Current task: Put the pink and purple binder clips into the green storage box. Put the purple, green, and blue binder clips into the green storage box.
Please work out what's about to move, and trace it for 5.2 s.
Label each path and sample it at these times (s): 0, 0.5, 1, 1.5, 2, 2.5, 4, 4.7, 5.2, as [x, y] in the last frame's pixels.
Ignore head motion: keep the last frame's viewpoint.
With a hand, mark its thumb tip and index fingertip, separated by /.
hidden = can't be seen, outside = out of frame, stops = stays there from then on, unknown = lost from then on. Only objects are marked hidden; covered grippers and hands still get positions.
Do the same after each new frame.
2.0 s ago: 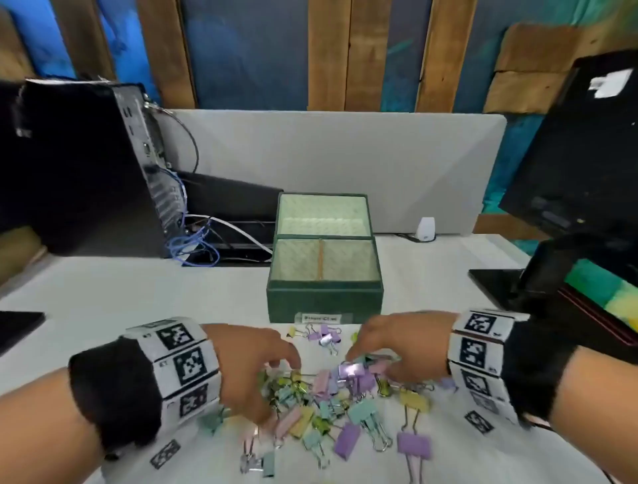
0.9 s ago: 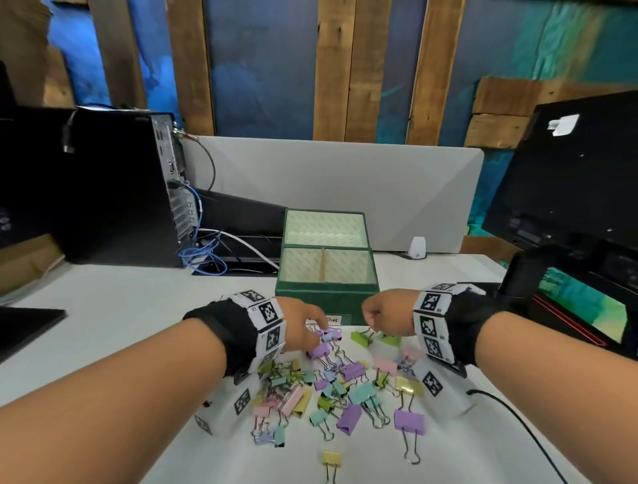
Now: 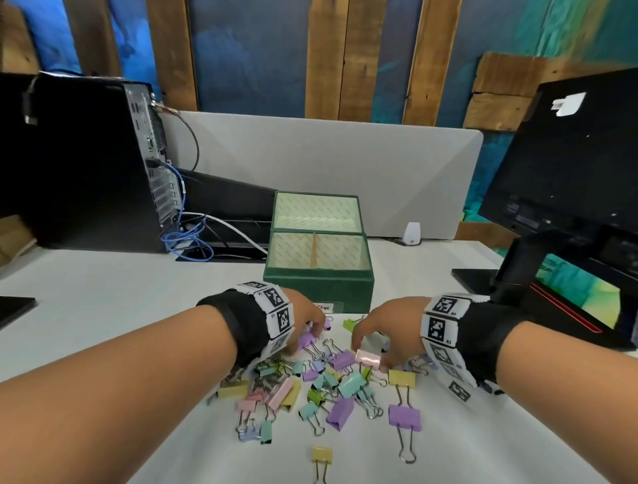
purple binder clip: [306, 340] [282, 294] [265, 229] [265, 241] hidden hidden hidden hidden hidden
pink binder clip: [368, 358] [380, 310] [322, 220] hidden hidden hidden hidden hidden hidden
small blue binder clip: hidden [315, 325] [315, 325] [315, 325] [315, 325] [315, 325] [339, 331] [350, 227] hidden
bunch of small purple binder clips: [316, 322] [316, 322] [316, 322] [316, 322] [316, 322] [316, 322] [297, 338] [293, 341] [317, 251]
left hand: [290, 351]/[317, 334] [286, 312]/[288, 287] [275, 239]/[269, 221] [274, 252]/[270, 233] [290, 249]/[297, 231] [277, 293]/[285, 278] [290, 343]/[300, 328] [282, 346]/[295, 333] [315, 258]/[319, 244]
right hand: [376, 364]/[348, 343] [382, 323]/[372, 300] [308, 222]/[325, 214] [310, 247]/[306, 230] [335, 250]/[318, 242] [342, 312]/[323, 311] [338, 340]/[332, 339] [340, 235]/[342, 234] [361, 273]/[352, 272]

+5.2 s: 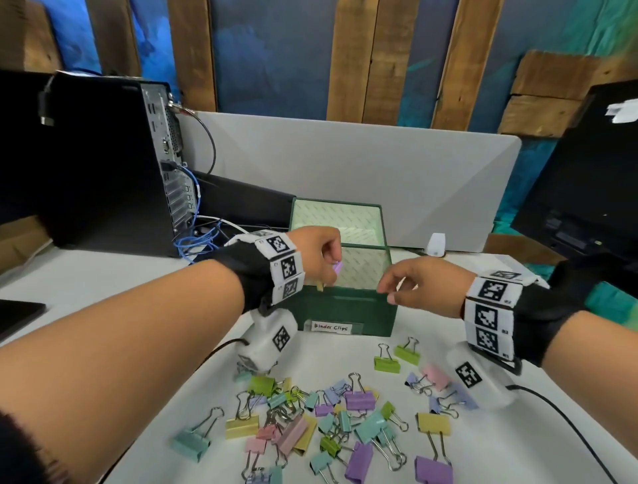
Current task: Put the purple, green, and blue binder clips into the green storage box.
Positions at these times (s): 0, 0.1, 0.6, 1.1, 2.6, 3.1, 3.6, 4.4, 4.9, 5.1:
bunch of small purple binder clips: [337, 267] [353, 250] hidden hidden hidden hidden hidden hidden hidden hidden
teal binder clip: hidden hidden hidden [268, 341] [278, 310] hidden hidden hidden hidden hidden
purple binder clip: [359, 400] [359, 400] [359, 400] [359, 400] [359, 400] [359, 400] [353, 398] [363, 394] [348, 302] [323, 224]
small teal binder clip: hidden hidden hidden hidden hidden hidden hidden [248, 361] [260, 331] [256, 320]
left hand: [335, 276]/[340, 261] [348, 256]/[354, 243] [328, 302]/[333, 288] [255, 348]/[283, 334] [281, 318]/[289, 302] [317, 267]/[313, 243] [254, 400]/[248, 371] [248, 374]/[257, 358] [266, 342]/[272, 328] [269, 328]/[272, 316]
right hand: [385, 296]/[376, 294] [395, 325]/[382, 324] [395, 351]/[376, 352] [383, 384]/[371, 372] [365, 327]/[345, 325] [366, 400]/[337, 388] [363, 407]/[340, 385] [365, 405]/[336, 384] [348, 308]/[332, 306] [326, 226]/[314, 220]

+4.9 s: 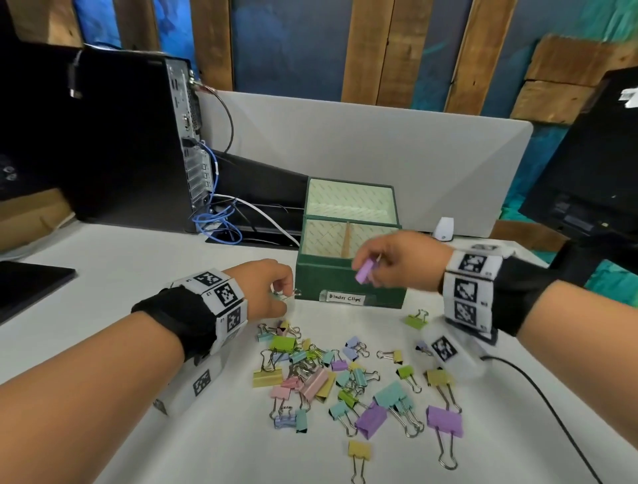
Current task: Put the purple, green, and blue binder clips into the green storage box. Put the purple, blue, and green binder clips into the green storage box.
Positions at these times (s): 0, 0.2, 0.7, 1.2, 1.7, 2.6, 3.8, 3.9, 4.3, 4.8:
purple binder clip: [365, 269] [342, 196] hidden hidden hidden hidden hidden hidden hidden hidden
small teal binder clip: [280, 295] [277, 285] [285, 263] [322, 247] hidden hidden hidden hidden hidden hidden
small purple binder clip: [339, 365] [339, 365] [339, 365] [339, 365] [339, 365] [370, 352] hidden hidden hidden hidden
small pink binder clip: hidden hidden hidden hidden hidden hidden [301, 308] [302, 305] [304, 299] [380, 220]
left hand: [286, 306]/[291, 293] [289, 293]/[293, 282] [298, 268]/[298, 257] [339, 228]/[330, 218] [282, 343]/[310, 320] [288, 331]/[304, 326] [300, 310]/[303, 308] [302, 309]/[305, 304] [306, 303]/[308, 298] [380, 229]/[381, 225]
right hand: [365, 274]/[350, 272] [345, 198]/[334, 192] [364, 262]/[352, 261] [387, 326]/[366, 325] [373, 362]/[335, 353] [371, 358]/[349, 352] [379, 310]/[370, 313] [374, 264]/[368, 264] [383, 235]/[365, 241] [412, 301]/[395, 303]

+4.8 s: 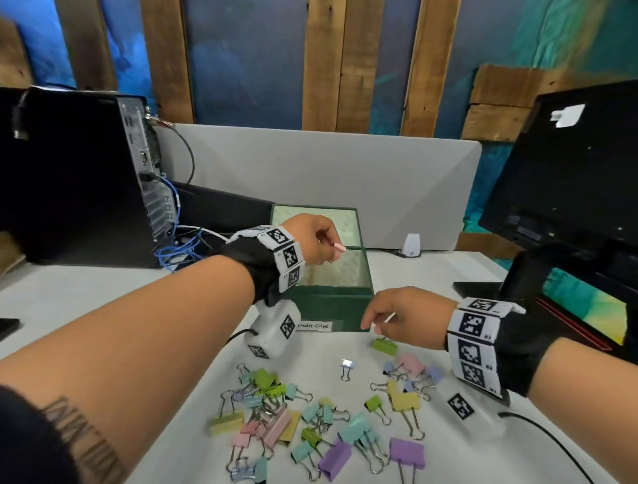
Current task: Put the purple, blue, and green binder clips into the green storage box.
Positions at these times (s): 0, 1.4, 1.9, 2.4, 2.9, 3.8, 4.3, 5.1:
green binder clip: [263, 379] [266, 378] [269, 338] hidden hidden hidden hidden hidden
small teal binder clip: hidden hidden [333, 415] [341, 411] [348, 403] [342, 275] hidden hidden
left hand: [339, 255]/[340, 251] [278, 393]/[289, 369] [271, 344]/[286, 334] [269, 386]/[297, 370] [264, 388]/[288, 372] [276, 405]/[283, 390] [265, 381]/[280, 383] [271, 405]/[288, 383]
right hand: [375, 325]/[359, 329] [330, 416]/[297, 385] [338, 409]/[306, 403] [344, 395]/[326, 396] [355, 395]/[339, 394] [352, 247]/[339, 250] [351, 337]/[338, 338] [332, 413]/[308, 398]

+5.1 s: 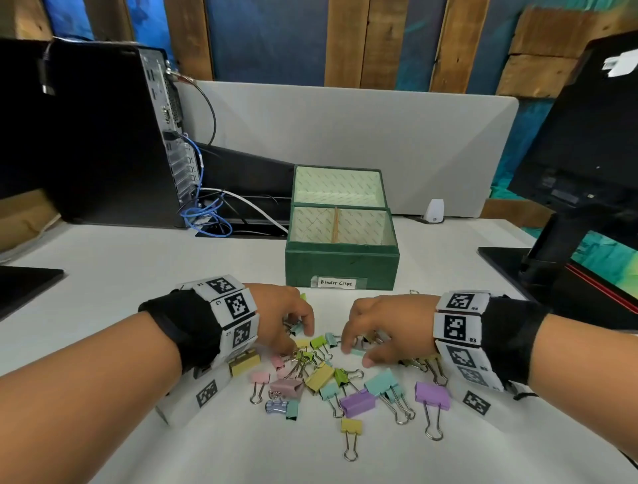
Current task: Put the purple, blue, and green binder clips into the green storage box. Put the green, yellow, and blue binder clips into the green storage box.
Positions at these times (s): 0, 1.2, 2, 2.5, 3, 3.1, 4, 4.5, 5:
green binder clip: hidden hidden hidden [302, 300] [299, 302] [299, 303] [297, 306] [304, 284] [298, 254]
yellow binder clip: [429, 351] [429, 351] [429, 351] [429, 351] [429, 351] [429, 351] [408, 344] [391, 325] [370, 273]
left hand: [299, 351]/[314, 333] [299, 326]/[306, 321] [358, 211]/[356, 208] [339, 247]/[339, 245] [292, 311]/[313, 291] [291, 312]/[310, 300] [299, 316]/[306, 308] [308, 299]/[317, 273] [305, 265]/[306, 240]
right hand: [358, 359]/[335, 346] [368, 270]/[358, 276] [380, 256]/[368, 257] [402, 306]/[384, 311] [421, 362]/[392, 347] [417, 362]/[390, 346] [409, 357]/[380, 339] [389, 342]/[371, 326] [364, 270]/[357, 270]

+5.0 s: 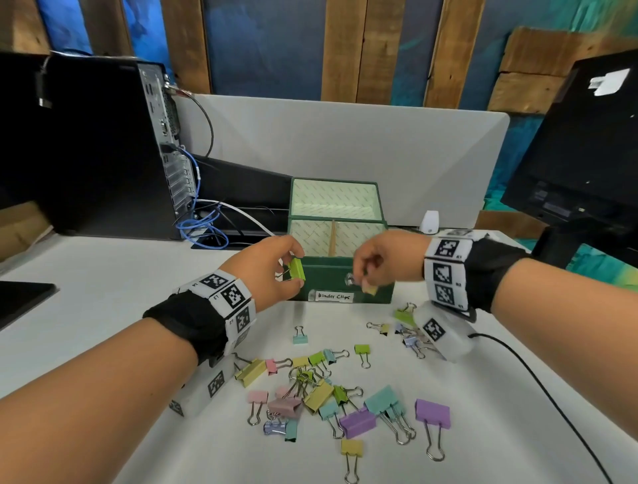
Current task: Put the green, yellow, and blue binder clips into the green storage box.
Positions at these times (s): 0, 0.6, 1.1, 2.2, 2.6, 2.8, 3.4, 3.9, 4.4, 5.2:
green binder clip: [296, 268] [287, 249] hidden hidden hidden hidden hidden hidden hidden hidden
yellow binder clip: [251, 372] [251, 372] [251, 372] [258, 322] hidden hidden hidden hidden hidden hidden
small teal binder clip: [300, 338] [300, 338] [300, 338] [300, 338] [300, 338] [300, 338] [302, 338] [299, 327] [295, 316] hidden
small green binder clip: [362, 349] [362, 349] [362, 349] hidden hidden hidden hidden [365, 292] hidden hidden
small teal binder clip: [330, 355] [330, 355] [330, 355] [341, 346] [342, 341] [344, 340] [344, 329] [355, 330] stops
left hand: [303, 280]/[304, 254] [296, 258]/[296, 235] [319, 235]/[318, 216] [256, 329]/[268, 318] [305, 224]/[308, 215] [314, 233]/[319, 218] [303, 347]/[314, 337] [294, 337]/[299, 330] [300, 327]/[305, 317] [371, 231]/[365, 222]
right hand: [362, 284]/[356, 284] [332, 248]/[330, 251] [368, 344]/[345, 335] [340, 349]/[326, 347] [343, 344]/[328, 343] [346, 341]/[331, 342] [348, 331]/[332, 330] [360, 275]/[350, 280] [375, 266]/[360, 262] [387, 336]/[373, 322]

